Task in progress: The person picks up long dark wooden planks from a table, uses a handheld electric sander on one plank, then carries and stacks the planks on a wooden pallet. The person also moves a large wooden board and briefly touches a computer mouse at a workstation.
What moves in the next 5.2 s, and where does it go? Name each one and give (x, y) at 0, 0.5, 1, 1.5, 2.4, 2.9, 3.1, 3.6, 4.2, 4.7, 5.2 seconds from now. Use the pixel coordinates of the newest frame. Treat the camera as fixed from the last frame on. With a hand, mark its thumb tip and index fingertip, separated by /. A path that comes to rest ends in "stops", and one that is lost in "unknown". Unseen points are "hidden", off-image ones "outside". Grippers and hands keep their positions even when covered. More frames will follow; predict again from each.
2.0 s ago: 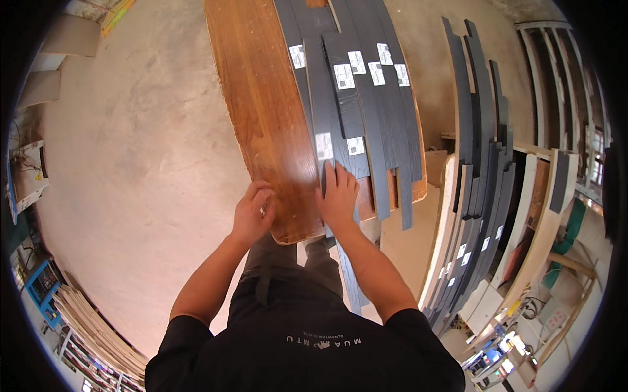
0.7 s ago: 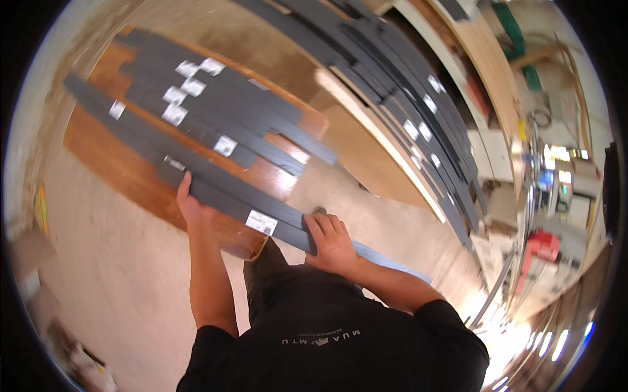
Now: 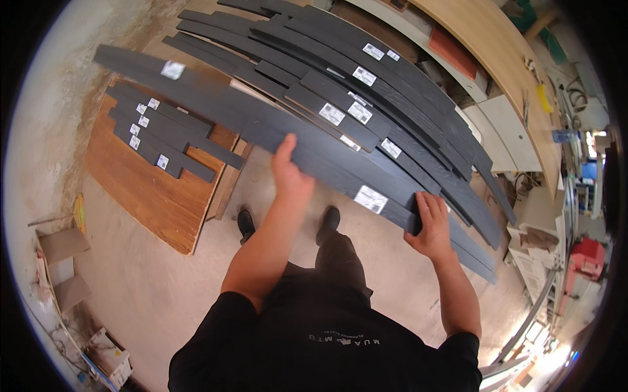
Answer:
bundle of long dark planks: (309, 147) (346, 126) (348, 121) (347, 117) (354, 121) (354, 121) (354, 122) (316, 81) stops
medium dark plank with label: (353, 186) (388, 162) (387, 157) (388, 155) (384, 155) (382, 153) (380, 154) (386, 156) (207, 206) (147, 239) (148, 214)
left hand: (289, 136)/(291, 126) (345, 115)/(340, 111) (344, 114)/(343, 113) (338, 110)/(342, 109) (344, 114)/(337, 144) (333, 124)/(320, 132) (334, 128)/(325, 137) (354, 135)/(344, 145) (198, 202)/(203, 199) (141, 234)/(146, 231) (143, 210)/(147, 207)
right hand: (408, 231)/(417, 193) (430, 206)/(436, 174) (428, 203)/(426, 167) (432, 199)/(426, 162) (424, 196)/(415, 169) (424, 194)/(417, 164) (422, 196)/(417, 166) (424, 197)/(423, 174) (272, 186)/(266, 161) (211, 146)/(204, 110) (226, 153)/(220, 114)

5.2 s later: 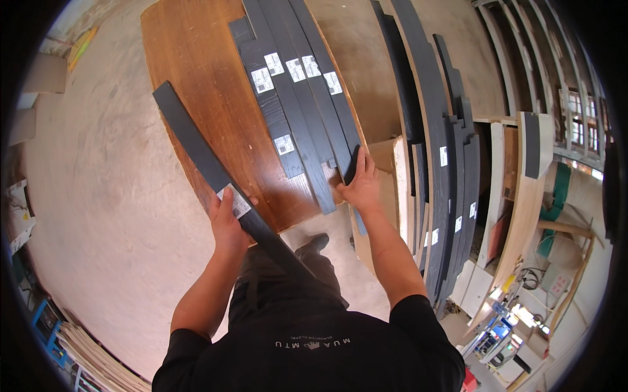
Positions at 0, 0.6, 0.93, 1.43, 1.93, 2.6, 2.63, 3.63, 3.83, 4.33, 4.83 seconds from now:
medium dark plank with label: (231, 198) (230, 196) (239, 197) (353, 241) (393, 262) (388, 256) (388, 256) (303, 218) (262, 201) (271, 182) (320, 186)
pair of long dark planks: (330, 93) (335, 107) (356, 141) (426, 226) (430, 233) (424, 228) (424, 228) (442, 237) stops
left hand: (226, 188)/(232, 186) (223, 185)/(231, 183) (234, 186)/(244, 180) (353, 228)/(358, 228) (399, 252)/(397, 251) (393, 247)/(392, 247) (393, 247)/(392, 246) (313, 206)/(309, 206) (265, 185)/(267, 184) (268, 166)/(272, 163) (320, 176)/(315, 171)
right hand: (337, 181)/(364, 147) (347, 189)/(374, 156) (363, 229)/(388, 197) (410, 294)/(434, 271) (417, 288)/(439, 268) (410, 287)/(436, 267) (410, 287)/(435, 267) (362, 273)/(375, 250) (297, 264)/(303, 225) (299, 250)/(305, 214) (344, 246)/(348, 217)

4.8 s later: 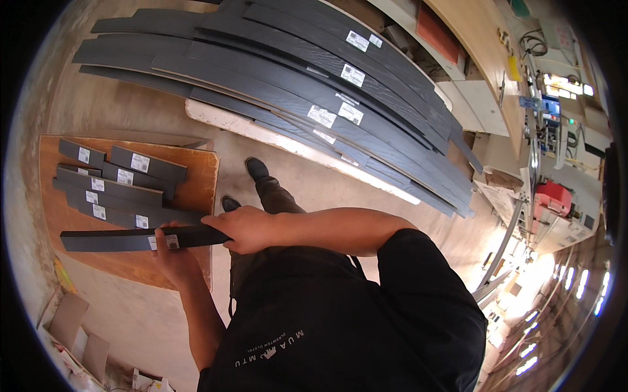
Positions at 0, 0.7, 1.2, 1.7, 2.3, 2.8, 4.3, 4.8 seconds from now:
medium dark plank with label: (157, 239) (176, 230) (137, 262) (124, 261) (129, 264) (129, 262) (354, 133) (348, 135)
short dark plank with label: (100, 212) (100, 212) (100, 212) (105, 210) (108, 214) (123, 235) (351, 110) (352, 109)
left hand: (154, 231)/(157, 223) (194, 223)/(199, 220) (164, 252)/(168, 246) (129, 239)/(132, 239) (136, 244)/(137, 243) (136, 243)/(136, 236) (344, 133)/(337, 157) (182, 209)/(184, 210)
right hand: (229, 245)/(208, 222) (250, 233)/(230, 211) (196, 264)/(179, 240) (146, 214)/(123, 203) (140, 221)/(121, 203) (155, 242)/(140, 216) (368, 152)/(372, 112) (265, 185)/(242, 146)

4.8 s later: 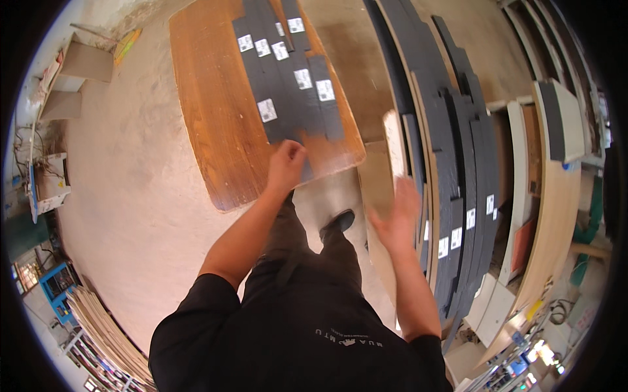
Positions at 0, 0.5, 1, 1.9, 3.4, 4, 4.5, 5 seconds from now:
pair of medium dark planks: (279, 73) (280, 63) (308, 78) (445, 225) (454, 216) stops
bunch of short dark planks: (255, 78) (255, 78) hidden hidden (262, 53) (255, 80) (262, 103) (265, 111)
left hand: (304, 149)/(302, 151) (213, 155)/(214, 157) (224, 140)/(226, 142) (351, 216)/(350, 213) (227, 176)/(227, 177) (231, 135)/(230, 136) (231, 161)/(231, 159) (235, 168)/(236, 169)
right hand: (371, 212)/(399, 179) (285, 109)/(309, 81) (324, 161)/(353, 130) (434, 278)/(455, 261) (259, 84)/(284, 61) (271, 118)/(296, 82) (265, 134)/(285, 98) (261, 146)/(287, 107)

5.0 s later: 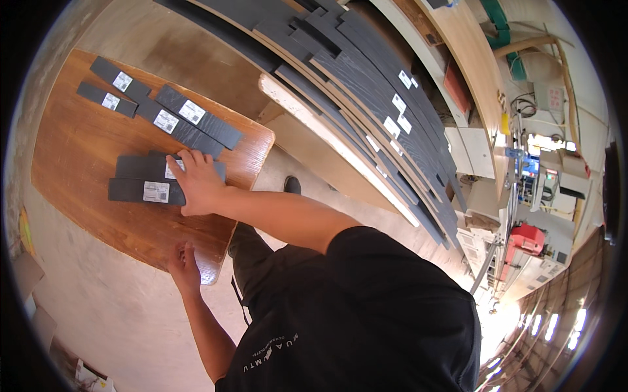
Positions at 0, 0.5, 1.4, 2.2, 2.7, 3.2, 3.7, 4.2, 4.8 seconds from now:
bunch of short dark planks: (162, 180) (389, 117) (403, 125) (403, 125) (403, 125) (403, 125) hidden hidden hidden
stack of short narrow dark planks: (162, 106) (162, 106) (162, 106) (122, 85) (123, 88) (237, 63) (408, 123) (414, 129) (414, 129)
left hand: (187, 243)/(188, 243) (251, 214)/(247, 214) (210, 202)/(202, 200) (165, 213)/(158, 211) (160, 210)/(154, 208) (150, 214)/(147, 212) (152, 231)/(142, 234) (166, 266)/(159, 275) (182, 261)/(192, 257)
right hand: (187, 208)/(174, 157) (401, 156)/(415, 112) (213, 147)/(219, 95) (126, 105)/(133, 60) (134, 107)/(128, 67) (274, 116)/(272, 50) (418, 161)/(428, 123) (428, 152)/(449, 122) (378, 222)/(372, 205)

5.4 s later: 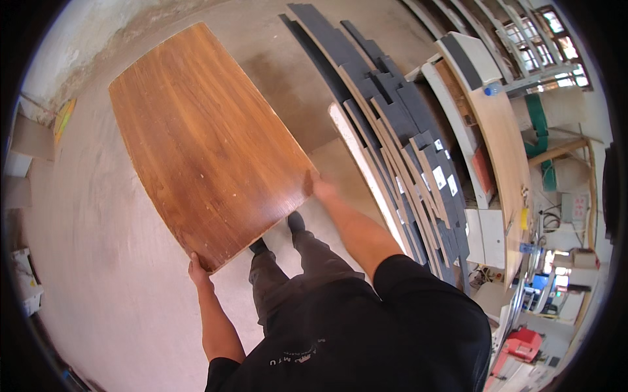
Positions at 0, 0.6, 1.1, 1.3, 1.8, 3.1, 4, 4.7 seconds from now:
large brown wooden board (cart top): (206, 145) (191, 195) (238, 192) (274, 220) hidden hidden hidden hidden
white console with keyboard and monitor: hidden hidden hidden hidden hidden (546, 302) (547, 296) (549, 281)
black computer mouse: hidden hidden hidden hidden hidden (550, 309) (550, 309) (546, 291)
left hand: (193, 253)/(200, 253) (232, 253)/(212, 233) (283, 244)/(278, 221) (332, 261)/(332, 243) (362, 275)/(353, 269) (520, 320)/(524, 319) (538, 283)/(538, 279) (542, 262)/(541, 259)
right hand: (313, 174)/(323, 174) (279, 209)/(293, 192) (359, 301)/(363, 295) (363, 315)/(366, 308) (388, 326)/(391, 321) (497, 334)/(502, 331) (532, 314)/(536, 312) (543, 286)/(546, 284)

